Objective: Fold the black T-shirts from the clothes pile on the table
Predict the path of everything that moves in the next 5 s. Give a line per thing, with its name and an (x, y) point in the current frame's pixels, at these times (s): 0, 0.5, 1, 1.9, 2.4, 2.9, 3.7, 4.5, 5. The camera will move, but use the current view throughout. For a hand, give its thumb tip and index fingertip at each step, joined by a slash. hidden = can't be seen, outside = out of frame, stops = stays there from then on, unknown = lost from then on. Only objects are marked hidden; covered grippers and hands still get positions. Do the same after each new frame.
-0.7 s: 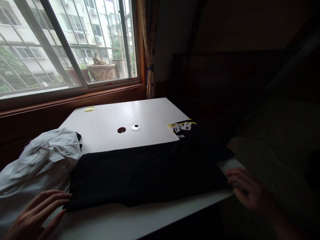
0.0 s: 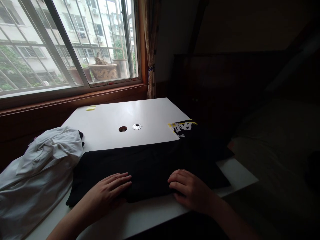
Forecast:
left hand: (122, 195)/(134, 184) (115, 190)/(123, 185) (95, 200)/(111, 190) (123, 165)/(124, 151) (109, 159)/(107, 148) (108, 159)/(105, 148) (106, 159)/(101, 149) (118, 163)/(117, 151) (117, 160)/(113, 149)
right hand: (176, 192)/(170, 190) (215, 178)/(208, 178) (227, 182)/(217, 178) (173, 161)/(169, 149) (187, 146)/(186, 137) (193, 142)/(191, 137) (195, 142)/(198, 141) (201, 132)/(201, 130) (199, 136)/(199, 133)

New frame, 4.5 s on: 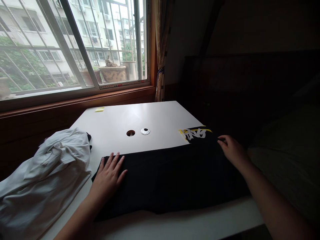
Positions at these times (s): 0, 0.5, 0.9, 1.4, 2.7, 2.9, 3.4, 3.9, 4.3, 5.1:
left hand: (125, 171)/(124, 158) (124, 168)/(120, 155) (119, 167)/(117, 155) (126, 170)/(128, 158) (126, 173)/(130, 159) (130, 179)/(135, 165) (135, 181)/(138, 164) (124, 176)/(126, 161) (158, 187)/(162, 169) (112, 171)/(111, 158)
right hand: (218, 142)/(218, 139) (215, 146)/(215, 142) (216, 147)/(217, 144) (184, 150)/(182, 141) outside/(140, 218) (165, 234)/(149, 203) (175, 162)/(173, 149) (199, 148)/(197, 140) unknown

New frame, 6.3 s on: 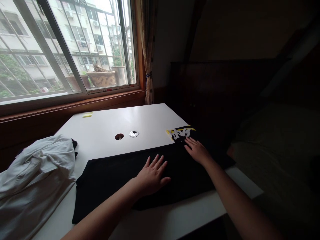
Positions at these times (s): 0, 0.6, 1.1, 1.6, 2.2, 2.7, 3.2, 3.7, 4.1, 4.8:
left hand: (171, 181)/(168, 162) (130, 162)/(129, 150) (108, 162)/(107, 152) (98, 161)/(95, 153) (95, 159)/(93, 155) (103, 160)/(106, 153) (115, 167)/(117, 155) (138, 195)/(147, 179) (146, 225)/(159, 200) (117, 172)/(118, 159)

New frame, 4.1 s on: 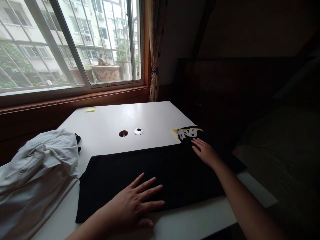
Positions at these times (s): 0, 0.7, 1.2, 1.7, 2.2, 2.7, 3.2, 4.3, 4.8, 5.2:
plain black T-shirt: (156, 178) (156, 178) (156, 178) (156, 178) (156, 178) (154, 179) (152, 179) (142, 179) (138, 176) (140, 176)
left hand: (154, 230)/(167, 204) (121, 170)/(122, 157) (125, 171)/(127, 156) (122, 170)/(123, 156) (110, 163)/(112, 151) (110, 163)/(112, 152) (107, 162)/(111, 152) (110, 162)/(113, 152) (111, 161)/(113, 151) (125, 160)/(127, 154)
right hand: (194, 146)/(190, 141) (194, 146)/(191, 140) (163, 169)/(157, 153) (196, 147)/(196, 139) (206, 146)/(208, 143) (209, 152)/(210, 154) (203, 140)/(199, 136) (170, 151)/(165, 140) (161, 173)/(155, 169) (163, 204)/(158, 196)

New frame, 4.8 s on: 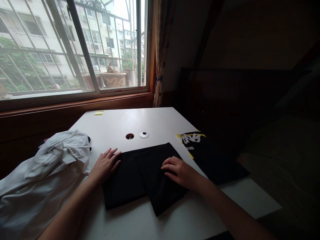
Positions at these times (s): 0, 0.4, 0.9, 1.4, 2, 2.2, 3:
plain black T-shirt: (147, 175) (147, 176) (147, 174) (144, 169) (137, 169) (135, 174) (135, 174)
left hand: (119, 161)/(121, 153) (133, 161)/(134, 155) (143, 158)/(137, 156) (135, 135)/(131, 132) (115, 142)/(115, 138) (113, 149)/(112, 146) (126, 171)/(131, 159)
right hand: (167, 174)/(161, 170) (170, 203)/(165, 195) (165, 203)/(167, 204) (154, 186)/(153, 185) (112, 203)/(116, 199) (111, 215)/(116, 207) (150, 197)/(140, 182)

